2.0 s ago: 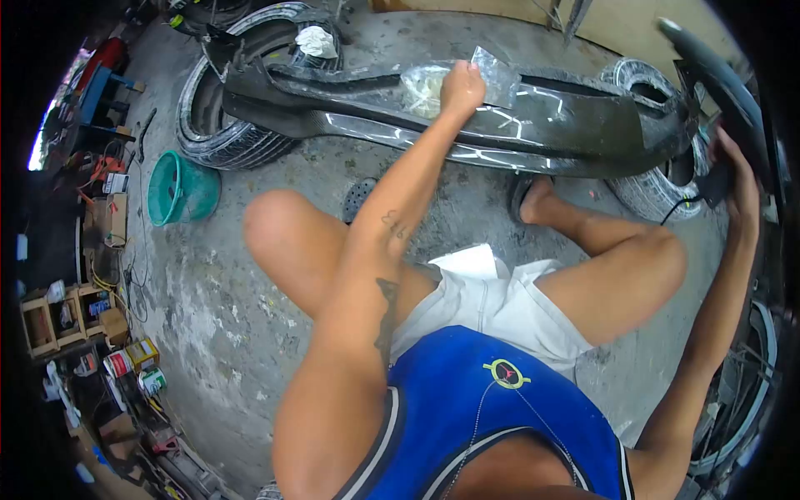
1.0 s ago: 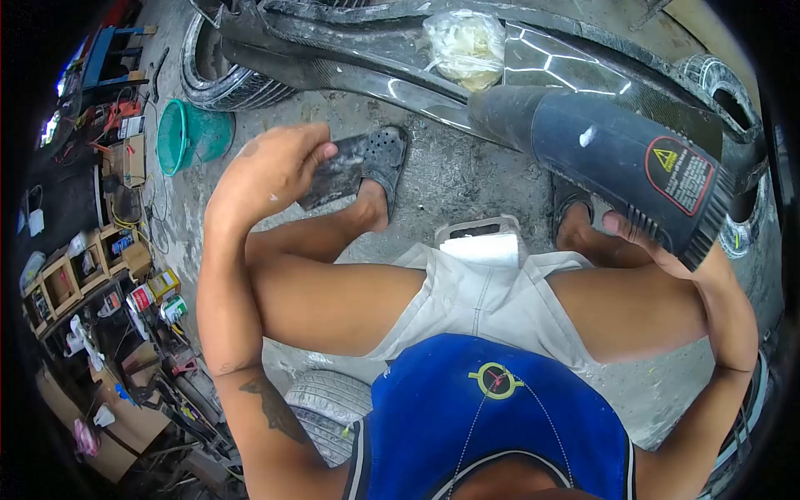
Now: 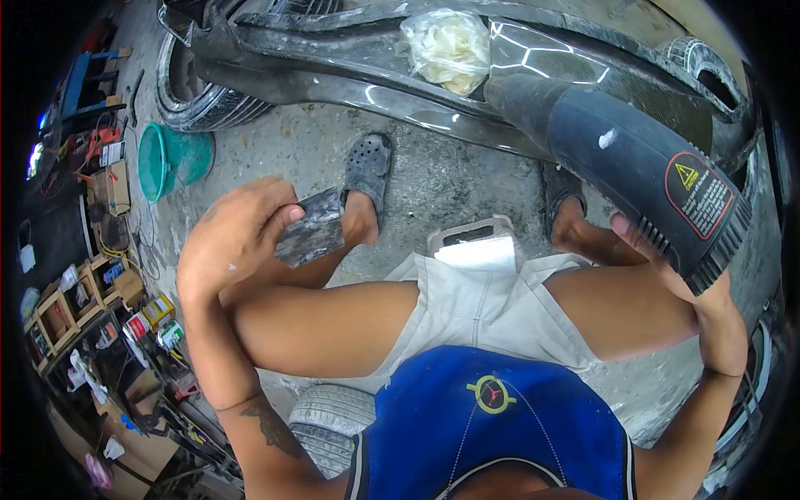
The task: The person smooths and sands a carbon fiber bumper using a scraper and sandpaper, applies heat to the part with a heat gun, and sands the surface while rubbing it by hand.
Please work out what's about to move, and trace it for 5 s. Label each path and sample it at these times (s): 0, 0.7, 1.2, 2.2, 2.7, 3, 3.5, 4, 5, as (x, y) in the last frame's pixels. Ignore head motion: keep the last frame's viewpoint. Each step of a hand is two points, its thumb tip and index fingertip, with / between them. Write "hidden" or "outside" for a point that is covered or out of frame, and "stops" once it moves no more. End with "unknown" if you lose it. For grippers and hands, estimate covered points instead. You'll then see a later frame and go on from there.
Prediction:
dark blue heat gun: (631, 162) (647, 154) (635, 135) (635, 128) (566, 102) (537, 81) (547, 80) (609, 130) (663, 51)
flat metal scraper: (309, 226) (307, 232) (307, 240) (308, 239) (311, 235) (312, 233) (309, 232) (309, 233) (340, 251)
left hand: (297, 209)/(281, 206) (290, 213)/(276, 213) (292, 223)/(279, 221) (296, 221)/(285, 218) (301, 216)/(287, 214) (303, 212)/(289, 212) (300, 211)/(288, 212) (301, 213)/(288, 214) (316, 236)/(296, 233)
right hand: (624, 229)/(632, 191) (655, 218)/(667, 184) (646, 197)/(656, 158) (643, 195)/(652, 165) (573, 167)/(581, 127) (543, 136)/(552, 100) (554, 133)/(559, 96) (623, 188)/(629, 153) (686, 72)/(679, 82)

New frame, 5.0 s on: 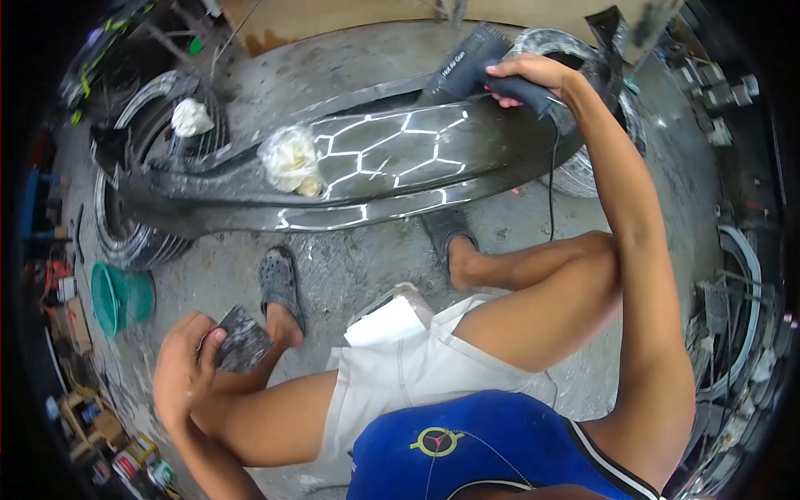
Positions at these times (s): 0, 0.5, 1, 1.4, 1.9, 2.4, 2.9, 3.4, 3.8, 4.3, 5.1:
dark blue heat gun: (475, 65) (462, 77) (469, 78) stops
flat metal scraper: (241, 340) (332, 271) (367, 207) (350, 196) (328, 193) (307, 183) (284, 175) (259, 170) (242, 170) (228, 170) (176, 181)
left hand: (220, 331)/(209, 332) (294, 275)/(308, 275) (325, 212)/(338, 215) (268, 245)/(278, 247) stops
right hand: (486, 70)/(490, 83) (472, 64)/(476, 30) (359, 202)/(363, 181) (342, 189)/(353, 169) (321, 185)/(334, 168) (299, 175)/(311, 158) (276, 169)/(287, 152) (253, 163)/(261, 147) (237, 164)/(245, 146) (223, 162)/(232, 147) (174, 171)/(178, 153)

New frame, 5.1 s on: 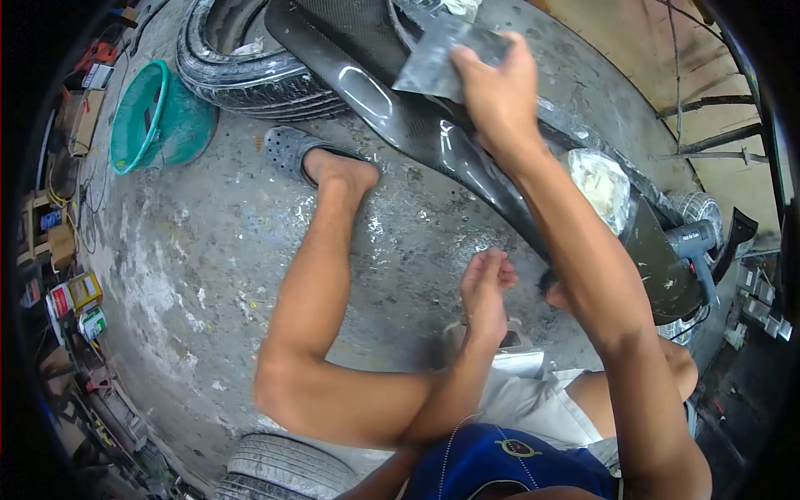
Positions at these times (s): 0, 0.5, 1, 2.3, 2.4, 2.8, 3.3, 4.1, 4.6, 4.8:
flat metal scraper: (446, 59) (574, 71) hidden (688, 305) stops
clear plastic bag with pale yellow contents: (599, 190) (599, 190) (599, 190) (602, 210) (603, 208) (620, 204) (622, 210) (638, 221) (575, 183) (598, 194)
left hand: (492, 245)/(499, 251) (479, 129)/(362, 84) (682, 157)/(668, 132) (562, 164)/(540, 164) (572, 170)/(559, 170) (597, 162)/(579, 123) (605, 171)/(597, 125) (604, 195)/(589, 172) (551, 152)/(534, 137) (569, 144)/(559, 127)
right hand: (458, 46)/(481, 33) (585, 36)/(578, 25) (751, 224)/(750, 208) (610, 189)/(616, 164) (610, 181)/(615, 155) (639, 164)/(642, 143) (634, 167)/(637, 142) (657, 195)/(654, 185) (599, 179)/(576, 173) (623, 174)/(612, 167)

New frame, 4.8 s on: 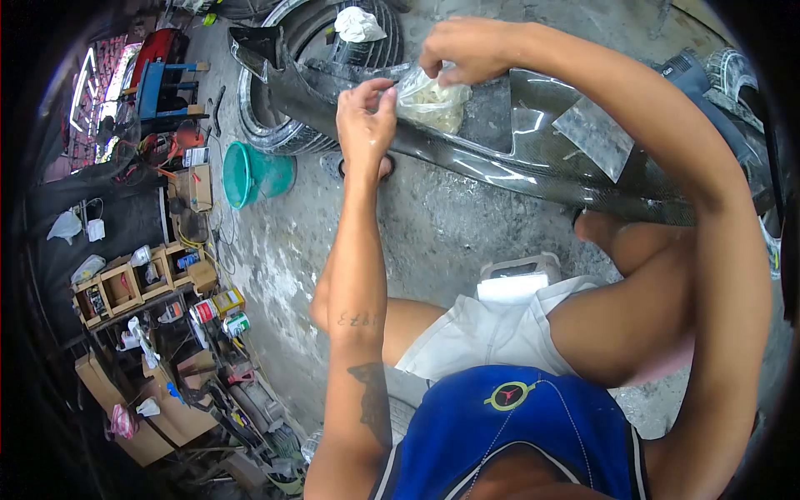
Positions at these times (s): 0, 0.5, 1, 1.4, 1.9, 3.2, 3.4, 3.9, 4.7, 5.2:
flat metal scraper: (596, 135) (596, 135) (596, 135) (596, 135) (584, 136) (555, 179) (541, 173) (497, 159) (502, 160) (465, 147)
clear plastic bag with pale yellow contents: (432, 101) (452, 104) (467, 112) (471, 101) (461, 105) stops
left hand: (391, 89)/(384, 83) (386, 86)/(391, 70) (440, 114)/(442, 109) (454, 113)/(451, 102) (399, 126)/(379, 105) (450, 156)/(443, 130) (449, 155)/(443, 129) (448, 155)/(444, 129) (449, 155)/(443, 131) (415, 145)/(411, 130)
right hand: (453, 70)/(440, 73) (492, 88)/(479, 87) (471, 85)/(455, 84) (479, 61)/(475, 50) (604, 156)/(603, 85) (565, 175)/(567, 170) (549, 172)/(553, 169) (513, 154)/(516, 152) (515, 154)/(526, 140) (483, 141)/(497, 126)

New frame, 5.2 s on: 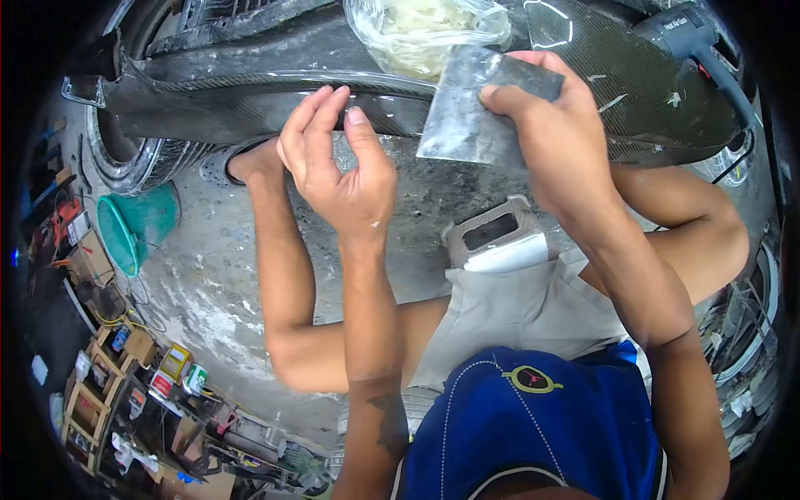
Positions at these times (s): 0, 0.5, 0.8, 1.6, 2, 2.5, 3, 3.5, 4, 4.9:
flat metal scraper: (485, 107) (580, 149) (585, 141) (525, 160) (524, 161) (518, 165) (515, 156) (436, 139) (345, 107) (196, 118)
left hand: (358, 112)/(348, 88) (454, 97)/(439, 65) (425, 80)/(414, 73) (167, 87)/(170, 94) outside outside (282, 70)/(273, 60) (215, 79)/(208, 72) (243, 173)/(226, 185) (251, 146)/(236, 179)
right hand: (487, 91)/(497, 64) (579, 139)/(580, 116) (591, 153)/(580, 111) (549, 203)/(516, 179) (545, 197)/(514, 179) (544, 207)/(508, 186) (541, 192)/(499, 175) (472, 164)/(420, 163) (397, 113)/(340, 133) (243, 82)/(201, 113)

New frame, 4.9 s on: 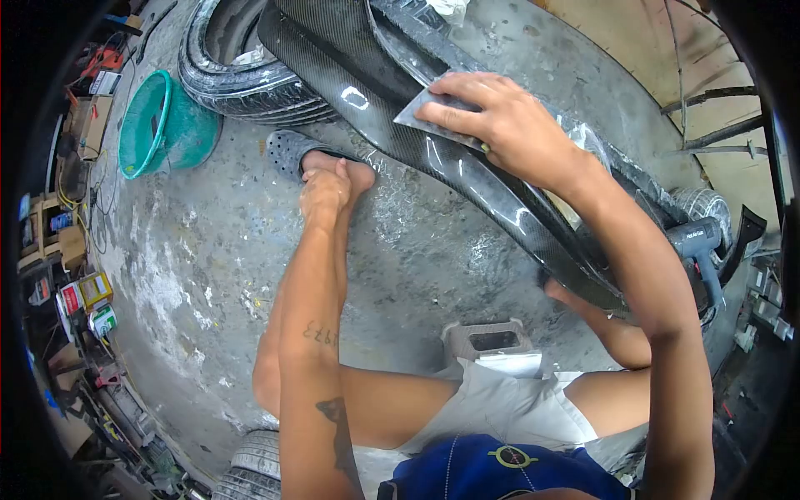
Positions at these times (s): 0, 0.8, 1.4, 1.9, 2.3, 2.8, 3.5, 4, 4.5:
flat metal scraper: (440, 117) (402, 74) (359, 6) outside (643, 160) (644, 176) (656, 183) (634, 284) (620, 273)
left hand: (342, 156)/(301, 172) (345, 157)/(300, 174) (344, 157)/(300, 173) (339, 152)/(299, 172) (345, 150)/(305, 164) (343, 152)/(302, 173) (525, 125)/(503, 86) (608, 182)/(614, 178) (544, 147)/(534, 125)
right hand: (471, 125)/(426, 112) (431, 86)/(391, 68) (384, 11)/outside outside (655, 150)/(632, 122) (656, 161)/(633, 136) (690, 156)/(645, 146) (637, 319)/(634, 290) (606, 306)/(594, 290)

